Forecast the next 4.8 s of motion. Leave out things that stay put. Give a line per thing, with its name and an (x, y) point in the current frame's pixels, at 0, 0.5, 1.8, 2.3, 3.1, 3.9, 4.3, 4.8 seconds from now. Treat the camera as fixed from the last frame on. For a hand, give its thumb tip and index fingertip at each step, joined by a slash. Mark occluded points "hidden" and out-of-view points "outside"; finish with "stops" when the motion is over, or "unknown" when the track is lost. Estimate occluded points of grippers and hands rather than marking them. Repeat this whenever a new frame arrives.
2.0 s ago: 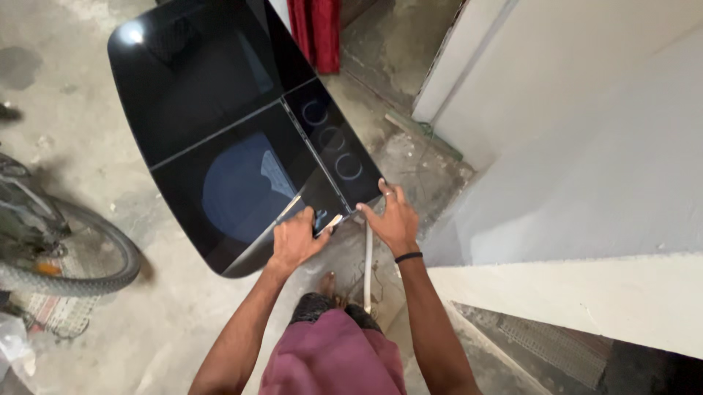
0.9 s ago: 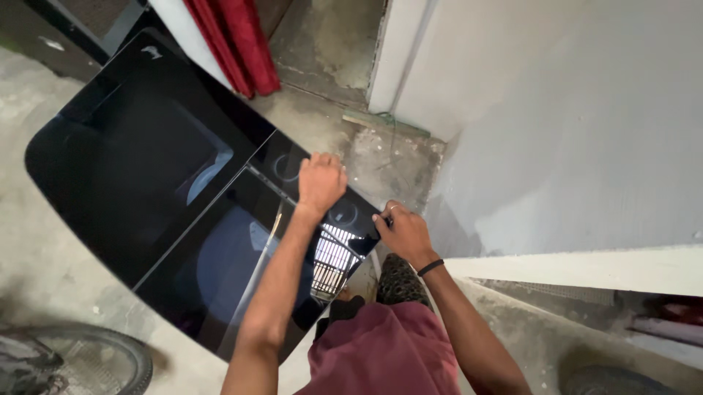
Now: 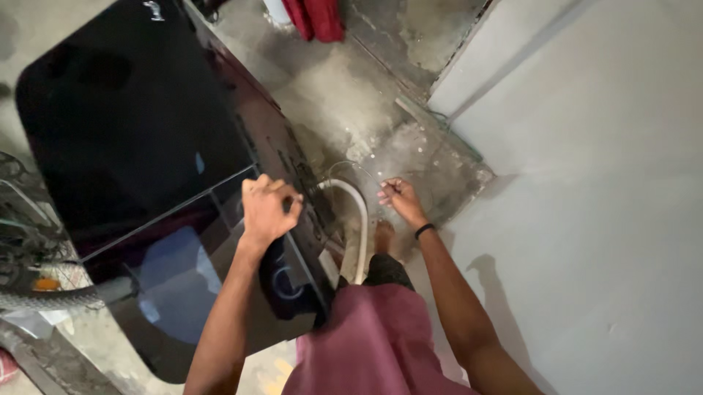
black-topped twin-tub washing machine: (170, 197) (200, 82) stops
grey power cord with plug: (384, 189) (414, 174) (466, 136) (488, 119) (488, 134) (668, 45) outside (579, 110)
left hand: (299, 199)/(294, 198) (296, 178)/(294, 176) (411, 134)/(417, 134) (432, 145)/(436, 140) (466, 166)/(480, 145) (486, 187)/(502, 167) (548, 140)/(550, 138) (570, 103)/(586, 95)
right hand: (385, 185)/(382, 186) (420, 167)/(416, 169) (466, 139)/(470, 131) (466, 138)/(471, 139) (493, 144)/(468, 135) (669, 21)/(688, 40) outside (531, 90)/(506, 126)

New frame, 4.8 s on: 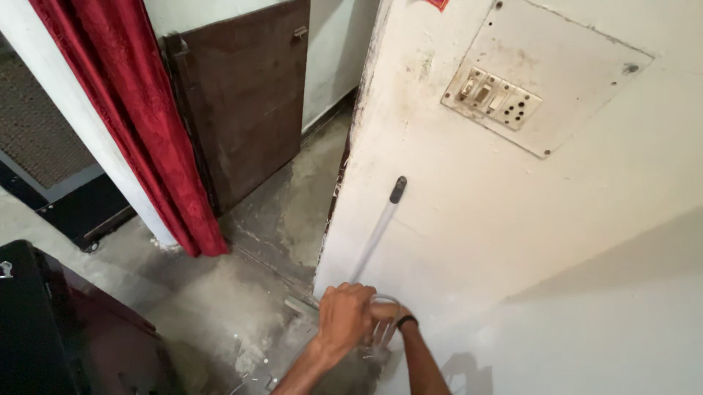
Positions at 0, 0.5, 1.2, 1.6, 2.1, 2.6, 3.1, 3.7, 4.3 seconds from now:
grey power cord with plug: (384, 301) (367, 268) (471, 174) (466, 161) (472, 149) (470, 160) (449, 188) (412, 221) (319, 363)
left hand: (366, 301)/(373, 295) (333, 271)/(339, 259) (344, 327)/(348, 321) (347, 298)/(349, 297) (365, 267)/(370, 265) (370, 273)/(374, 259) (350, 301)/(354, 279) (332, 290)/(334, 277) (269, 323)/(268, 307)
right hand: (357, 289)/(352, 317) (372, 274)/(376, 287) (494, 134)/(531, 116) (489, 125)/(520, 102) (505, 115)/(515, 119) (507, 125)/(525, 133) (468, 142)/(482, 143) (424, 166)/(458, 139) (374, 183)/(400, 156)

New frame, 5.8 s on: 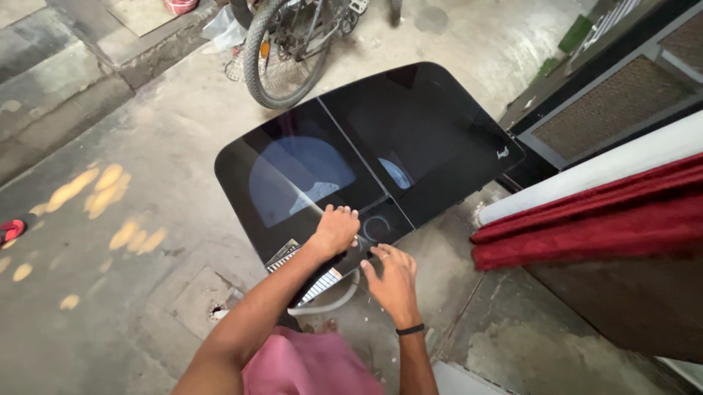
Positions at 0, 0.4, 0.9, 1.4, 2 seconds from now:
black-topped twin-tub washing machine: (362, 170) (355, 173) (340, 165) (345, 154) (338, 149)
left hand: (353, 244)/(351, 221) (344, 237)/(343, 229) (283, 233)/(295, 228) (269, 232)/(295, 221) (221, 223)/(256, 214)
right hand: (365, 263)/(374, 248) (340, 236)/(363, 217) (287, 232)/(316, 225) (265, 236)/(292, 232) (230, 235)/(261, 243)

